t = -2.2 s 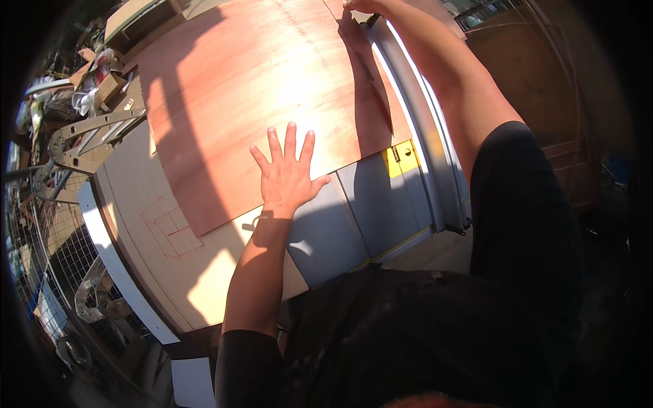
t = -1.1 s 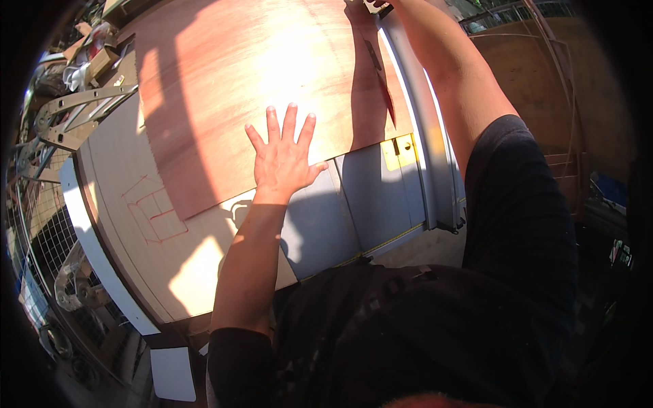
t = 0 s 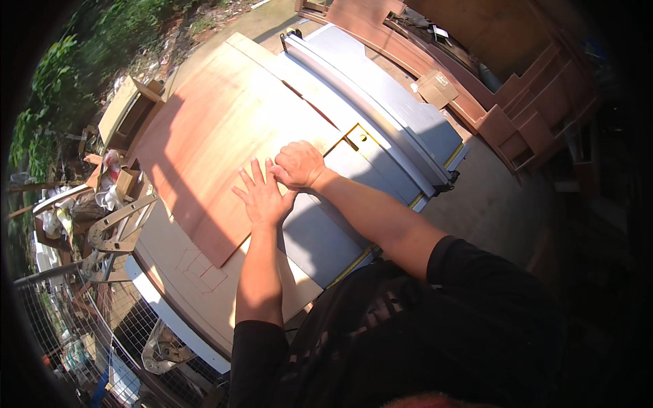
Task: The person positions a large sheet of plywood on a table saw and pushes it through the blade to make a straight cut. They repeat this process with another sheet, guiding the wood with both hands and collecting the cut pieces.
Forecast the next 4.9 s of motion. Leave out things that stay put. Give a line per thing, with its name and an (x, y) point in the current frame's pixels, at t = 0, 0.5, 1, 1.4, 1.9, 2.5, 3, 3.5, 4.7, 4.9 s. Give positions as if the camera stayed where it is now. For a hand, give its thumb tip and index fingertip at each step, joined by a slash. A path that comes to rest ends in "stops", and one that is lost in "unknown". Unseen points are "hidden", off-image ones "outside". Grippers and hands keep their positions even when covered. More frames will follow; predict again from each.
large reddish plywood sheet: (225, 136) (234, 135) (242, 135) (234, 142) (234, 145) (216, 141) stops
narrow plywood strip: hidden hidden (323, 69) (316, 67) (313, 61) (304, 53) (303, 59) (305, 58) (303, 51) (304, 51)
right hand: (272, 168)/(284, 167) (240, 51)/(246, 42) (298, 37)/(296, 36) (276, 46)/(275, 44) (271, 47)/(269, 46) (272, 45)/(268, 45) (269, 46)/(266, 46) (266, 45)/(266, 45) (258, 39)/(265, 38) (254, 39)/(262, 38)

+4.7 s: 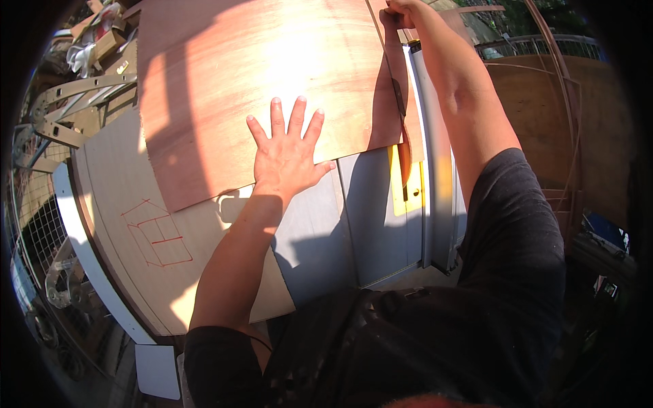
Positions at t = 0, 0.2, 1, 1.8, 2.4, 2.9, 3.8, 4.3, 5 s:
large reddish plywood sheet: (260, 71) (260, 72) (259, 74) (257, 71) (263, 59) (179, 38) (259, 50) (267, 54) (256, 66)
narrow plywood strip: (396, 46) (396, 46) (401, 46) (409, 28) (195, 94) hidden (133, 251) stops
right hand: (379, 3)/(382, 7) outside/(380, 4) outside outside unknown

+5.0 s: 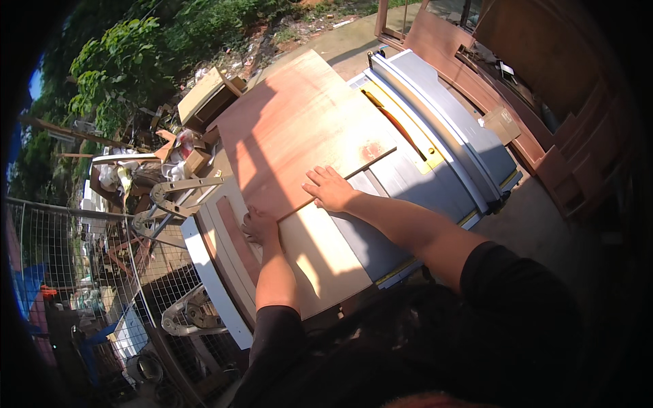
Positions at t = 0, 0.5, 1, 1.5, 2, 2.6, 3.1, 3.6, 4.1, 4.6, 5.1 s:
large reddish plywood sheet: (296, 133) (291, 140) (292, 142) (314, 204) (343, 235) (351, 240) (371, 254) (412, 280) (421, 280) (424, 277) (422, 274)
narrow plywood strip: (241, 248) (241, 248) (241, 248) (241, 248) (241, 248) (271, 305) (242, 293) stops
left hand: (261, 213)/(250, 207) (252, 220)/(246, 216) (252, 218)/(246, 215) (284, 284)/(275, 281) (312, 308)/(303, 304) (307, 338)/(281, 336) (284, 319)/(269, 319) (350, 309)/(324, 307) (363, 312)/(339, 312) (373, 289)/(338, 282) (379, 273)/(338, 261)
right hand: (317, 202)/(305, 184) (336, 176)/(348, 150) (352, 172)/(366, 148) (395, 230)/(405, 204) (441, 240)/(437, 237) (432, 249)/(419, 244) (443, 273)/(432, 268) (471, 304)/(458, 299) (481, 305)/(468, 300) (484, 298)/(474, 292) (481, 300)/(472, 294)

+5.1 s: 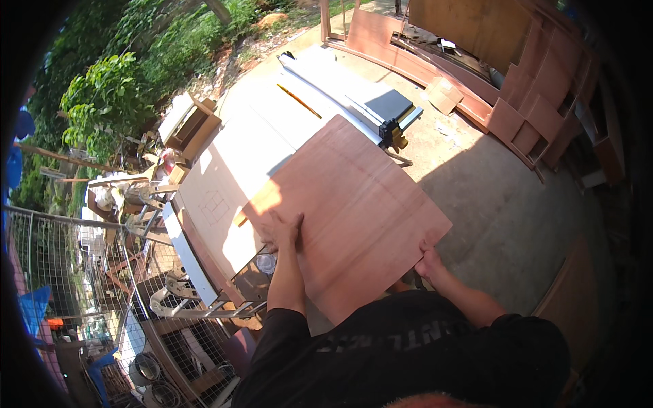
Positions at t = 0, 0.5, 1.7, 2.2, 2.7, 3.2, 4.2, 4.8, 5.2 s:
large reddish plywood sheet: (345, 214) (341, 211) (336, 208) (333, 204) (332, 203) (330, 201) (315, 193) (307, 183) (303, 180)
left hand: (302, 216)/(269, 211) (297, 208)/(266, 205) (293, 203)/(261, 201) (290, 198)/(258, 196) (288, 196)/(257, 196) (287, 194)/(257, 193) (281, 185)/(248, 183) (273, 177)/(245, 175) (268, 172)/(241, 171)
right hand: (421, 239)/(413, 236) (418, 233)/(407, 232) (397, 257)/(394, 265) (392, 251)/(390, 260) (391, 252)/(390, 263) (384, 255)/(384, 265) (381, 241)/(381, 253) (369, 234)/(370, 244) (363, 228)/(364, 238)

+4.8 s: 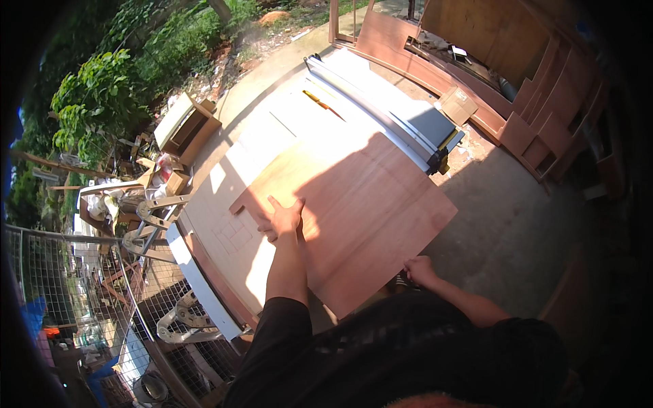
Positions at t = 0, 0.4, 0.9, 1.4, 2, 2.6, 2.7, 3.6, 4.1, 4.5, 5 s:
large reddish plywood sheet: (343, 209) (337, 204) (328, 200) (321, 192) (327, 190) (323, 191) (322, 191) (317, 183) (309, 178) stops
left hand: (303, 201)/(268, 198) (296, 195)/(261, 192) (291, 186)/(258, 184) (287, 182)/(256, 179) (288, 224)/(260, 219) (296, 228)/(266, 222) (295, 227)/(266, 221) (288, 216)/(260, 211) (283, 212)/(255, 207) (279, 210)/(252, 205) (278, 208)/(261, 204)
right hand: (406, 261)/(407, 272) (398, 255)/(400, 265) (394, 243)/(395, 255) (392, 239)/(393, 248) (381, 236)/(383, 246) (379, 232)/(380, 242) (380, 232)/(378, 242) (370, 218)/(372, 228) (364, 216)/(366, 223) (360, 214)/(363, 221) (360, 210)/(363, 219)

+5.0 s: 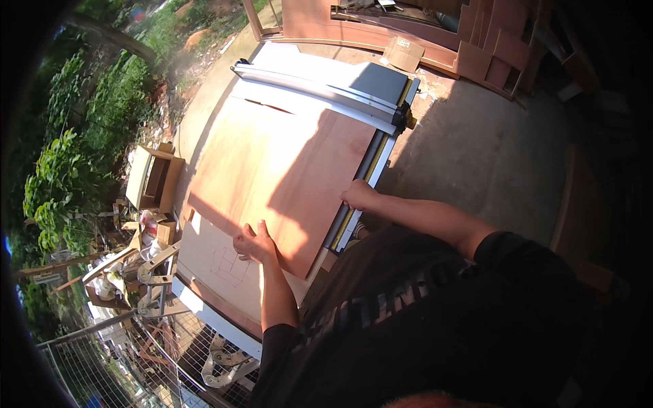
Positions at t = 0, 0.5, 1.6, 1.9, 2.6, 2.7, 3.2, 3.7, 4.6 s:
large reddish plywood sheet: (276, 182) (273, 177) (271, 169) (268, 168) (261, 166) (261, 166) (252, 161) (244, 161) (238, 157)
left hand: (261, 225)/(243, 227) (284, 242)/(251, 236) (308, 268)/(275, 254) (305, 264)/(272, 252) (301, 258)/(265, 249) (301, 257)/(264, 249) (293, 252)/(258, 243) (286, 250)/(252, 239) (274, 244)/(244, 233)
right hand: (340, 196)/(347, 204) (318, 206)/(311, 189) (313, 192)/(308, 183) (309, 189)/(305, 180) (302, 189)/(298, 177) (301, 190)/(297, 178) (292, 187)/(290, 178) (283, 186)/(280, 177) (275, 178)/(277, 175)

